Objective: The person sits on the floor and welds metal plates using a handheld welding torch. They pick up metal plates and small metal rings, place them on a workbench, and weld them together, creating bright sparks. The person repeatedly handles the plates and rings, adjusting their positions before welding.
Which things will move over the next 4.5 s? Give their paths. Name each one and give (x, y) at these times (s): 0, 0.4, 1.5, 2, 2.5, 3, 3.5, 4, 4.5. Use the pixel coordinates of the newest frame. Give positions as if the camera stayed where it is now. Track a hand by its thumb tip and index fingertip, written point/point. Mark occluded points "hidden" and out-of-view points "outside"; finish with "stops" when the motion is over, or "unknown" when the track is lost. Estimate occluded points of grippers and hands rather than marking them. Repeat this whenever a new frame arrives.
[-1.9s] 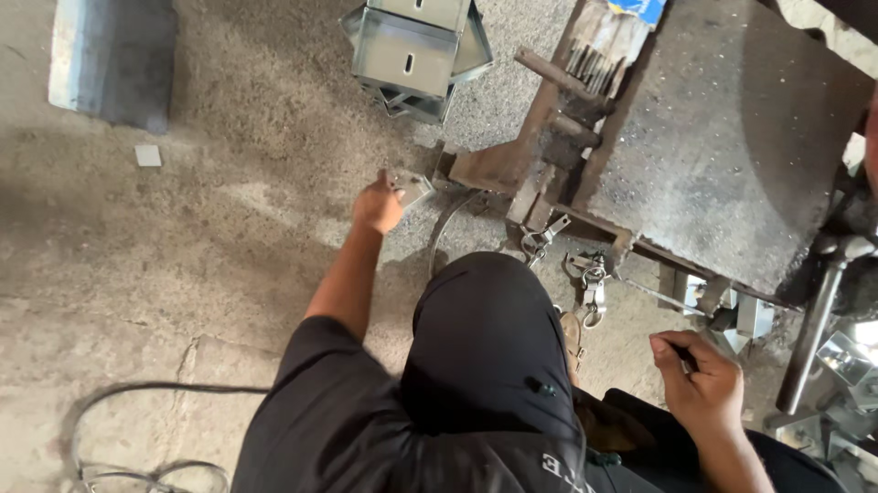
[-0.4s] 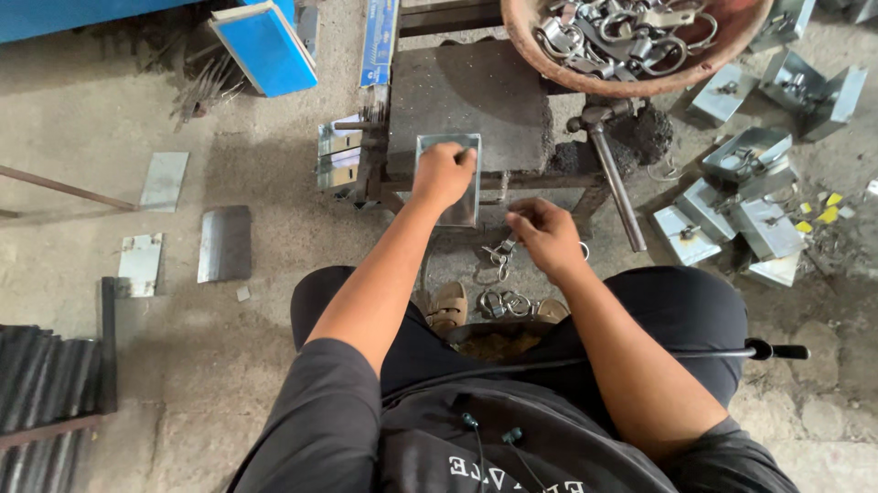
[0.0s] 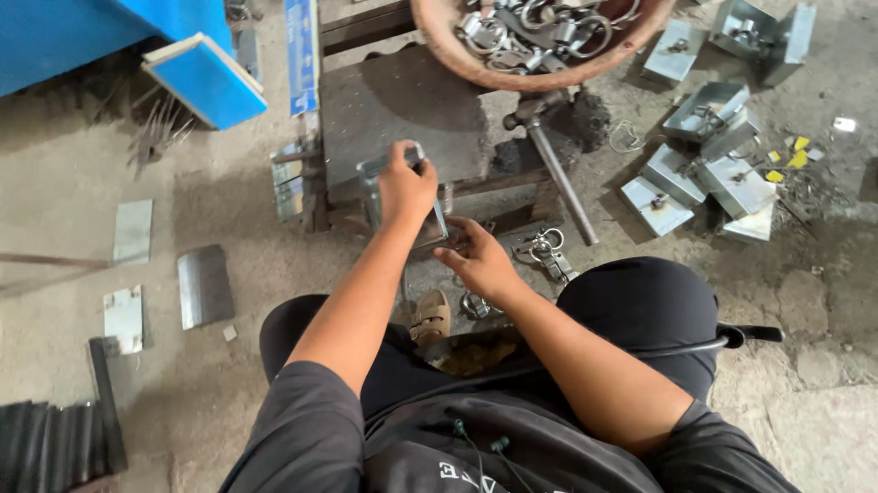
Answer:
slotted metal tray: (403, 200) (391, 186) (367, 188) stops
metal ring latch: hidden (511, 48) (429, 208) (400, 171) (407, 161) (397, 154) (394, 149) (387, 143) (395, 155)
steel-handled hammer: (554, 167) (554, 167) (554, 167) (546, 140) (513, 142) (556, 266) (440, 194) (413, 210) (479, 202)
left hand: (426, 158)/(414, 146) (539, 58)/(523, 46) (427, 182)/(427, 184) (401, 148)/(395, 151) (405, 140)/(408, 140) (394, 129)/(397, 125) (393, 128)/(396, 124) (394, 134)/(396, 130) (382, 132)/(378, 123)
right hand: (438, 251)/(449, 220) (447, 241)/(453, 219) (474, 242)/(487, 217) (573, 196)/(576, 159) (524, 201)/(538, 183) (583, 291)/(582, 249) (469, 258)/(479, 270) (454, 252)/(464, 238) (489, 240)/(497, 236)

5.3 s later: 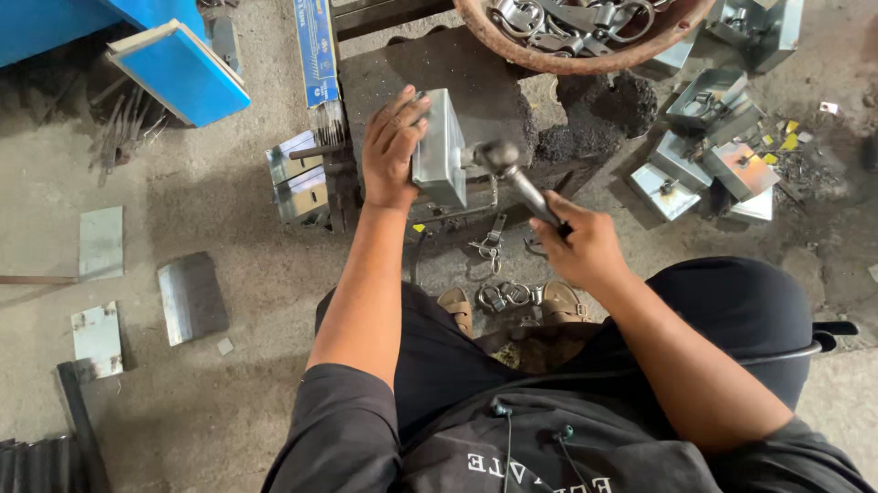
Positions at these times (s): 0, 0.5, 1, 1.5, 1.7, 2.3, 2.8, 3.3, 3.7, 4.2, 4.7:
slotted metal tray: (439, 148) (456, 148) (445, 143) (444, 131) (460, 140) stops
metal ring latch: (471, 159) (451, 143) (442, 127) (446, 112) (451, 115) (450, 117) (452, 122) hidden hidden hidden hidden
steel-handled hammer: (525, 189) (619, 150) (607, 160) stops
black welding electrode holder: (824, 331) (824, 331) (812, 320) (802, 312) (856, 234) (536, 174) (504, 161) (503, 165) (501, 166) (501, 167) (525, 151)
left hand: (431, 135)/(422, 134) (467, 226)/(461, 195) (438, 114)/(432, 114) (449, 112)/(435, 106) (441, 110)/(438, 97) (441, 115)/(439, 109) (442, 118)/(437, 118) (437, 119)/(434, 116) stops
right hand: (538, 220)/(547, 188) (627, 194)/(622, 158) (674, 181)/(690, 149) (803, 292)/(771, 294) outside/(859, 212) (529, 184)/(549, 139) (495, 194)/(517, 152) (491, 199)/(512, 155) (487, 203)/(510, 153) (486, 207)/(512, 156) (506, 182)/(541, 135)

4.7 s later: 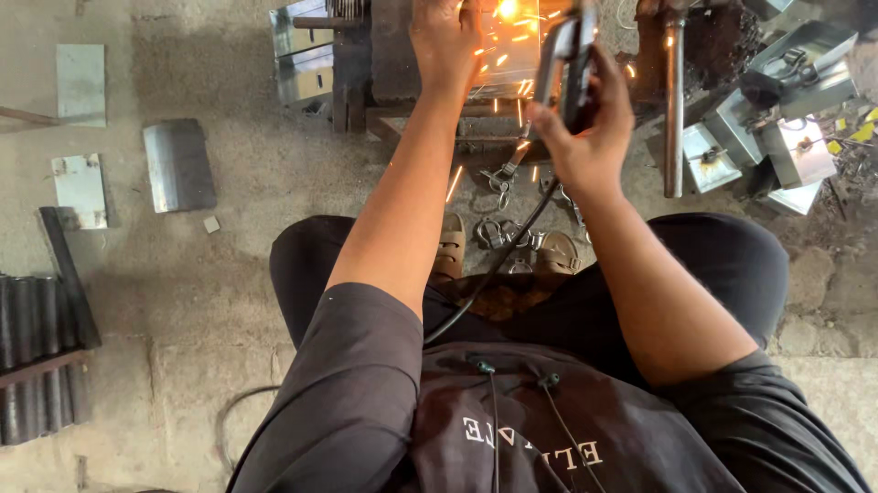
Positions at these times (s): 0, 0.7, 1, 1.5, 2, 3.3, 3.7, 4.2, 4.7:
slotted metal tray: (502, 38) (483, 31) (481, 18) (496, 55) (506, 68) (493, 56) (491, 61) (491, 62) (502, 74)
metal ring latch: hidden (480, 12) (453, 7) (488, 79) (502, 62) hidden hidden hidden (519, 53)
black welding electrode holder: (568, 66) (659, 53) (700, 64) (693, 84) (623, 106) (541, 113) (538, 118) (547, 102) (521, 131)
left hand: outside (538, 96)/(438, 58) (479, 60)/(435, 50) (420, 124)/(521, 113) (434, 132)/(428, 25) (431, 119)/(425, 29) (429, 122)/(424, 34) (436, 116)/(428, 22) (518, 296)/(510, 251)
right hand: (536, 104)/(597, 49) (651, 77)/(678, 35) (692, 95)/(727, 46) (703, 100)/(703, 66) (612, 128)/(636, 90) (528, 143)/(552, 101) (526, 146)/(548, 103) (554, 125)/(567, 84) (534, 182)/(540, 133)

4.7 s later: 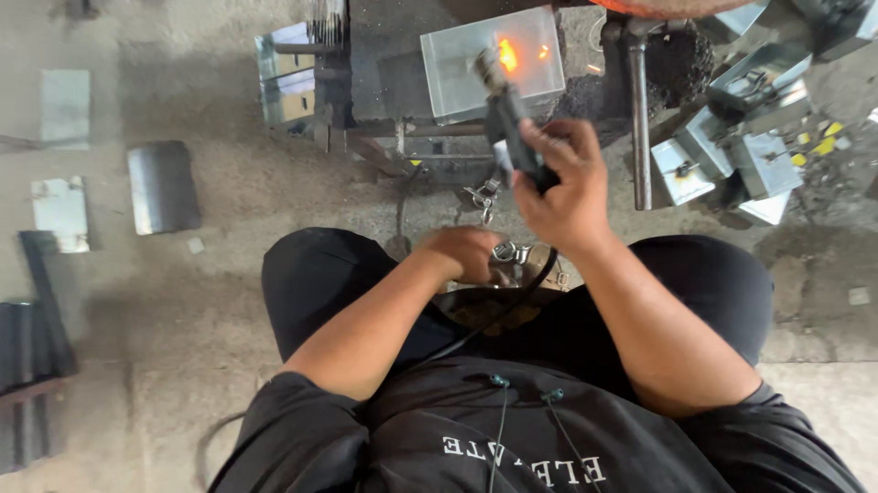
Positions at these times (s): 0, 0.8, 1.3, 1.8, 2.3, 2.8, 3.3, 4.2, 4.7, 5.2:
slotted metal tray: (491, 62) (491, 62) (491, 62) (491, 62) (491, 62) (491, 62) (499, 50) outside outside outside
metal ring latch: (505, 56) (505, 56) (505, 56) (505, 56) (505, 56) (505, 56) (497, 44) outside outside outside
black welding electrode holder: (510, 123) (493, 132) (496, 132) (501, 132) (504, 128) (466, 146) (807, 231) outside outside (702, 221)
left hand: (511, 287)/(501, 246) (515, 289)/(521, 250) (513, 289)/(530, 241) (512, 287)/(530, 239) (508, 285)/(530, 239) (504, 270)/(518, 220) (453, 125)/(428, 5) outside (551, 149)/(547, 126) (395, 85)/(385, 77)
right hand: (524, 172)/(528, 124) (506, 170)/(504, 129) (508, 169)/(507, 126) (512, 170)/(516, 126) (514, 167)/(517, 123) (491, 190)/(486, 139) outside/(781, 206) outside (816, 397)/outside (673, 229)/(721, 195)

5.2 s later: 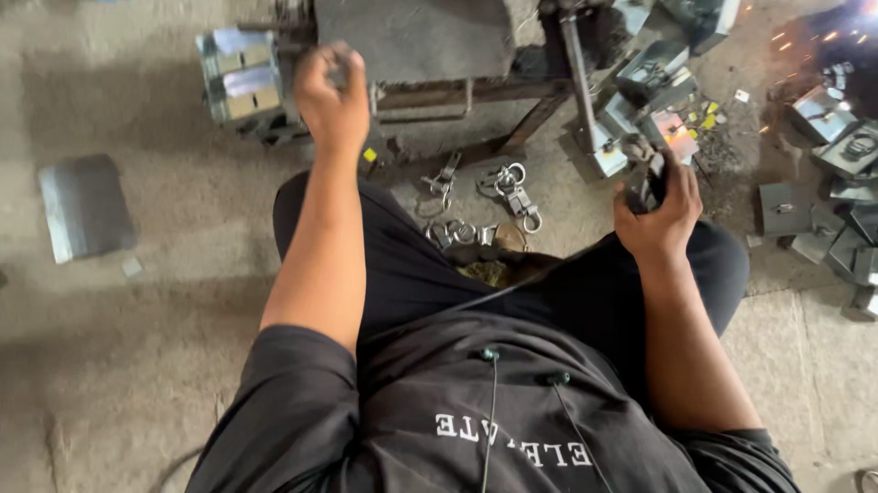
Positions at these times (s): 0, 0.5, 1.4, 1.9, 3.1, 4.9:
black welding electrode holder: (648, 175) (659, 158) (646, 164) (625, 152) (571, 177) hidden
thin welding rod: hidden hidden hidden (248, 131) (395, 229) hidden
left hand: (352, 64)/(341, 56) (316, 42)/(297, 46) (308, 37)/(294, 36) (163, 207)/(164, 217) (499, 206)/(502, 195) (301, 189)/(259, 139)
right hand: (624, 186)/(660, 151) (623, 172)/(642, 157) (611, 184)/(632, 155) (599, 186)/(619, 158) (552, 203)/(566, 159) unknown

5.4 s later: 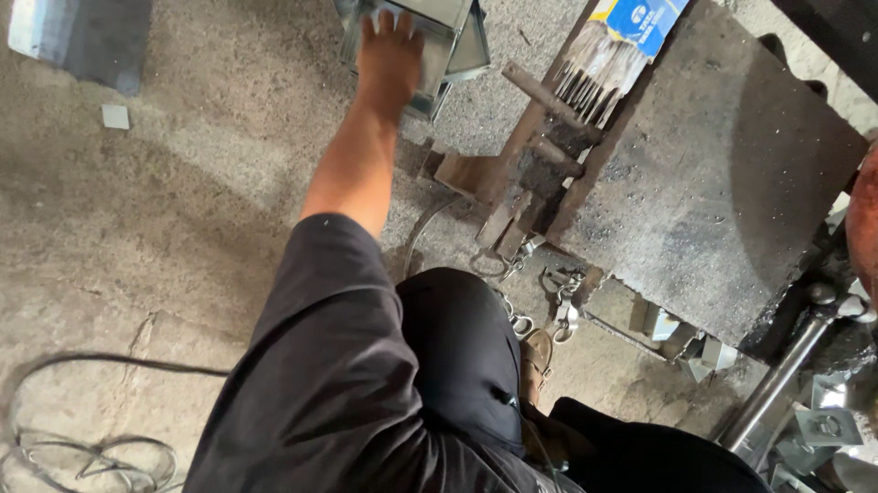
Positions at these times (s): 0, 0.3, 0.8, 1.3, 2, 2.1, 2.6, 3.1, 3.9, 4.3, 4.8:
slotted metal tray: (405, 52) (398, 69) (672, 340) (738, 321) (722, 286) (718, 286) (661, 262) stops
metal ring latch: hidden hidden hidden hidden outside outside (863, 357) (702, 244) (709, 239) (722, 243) (721, 259)
metal ring latch: hidden hidden hidden hidden hidden hidden (832, 381) outside outside outside outside
left hand: (409, 62)/(415, 35) (397, 80)/(401, 85) (579, 226)/(573, 228) (656, 271)/(667, 271) outside outside outside (754, 187)/(736, 195) (741, 188)/(724, 199) (762, 193)/(744, 201) (768, 217)/(746, 222)

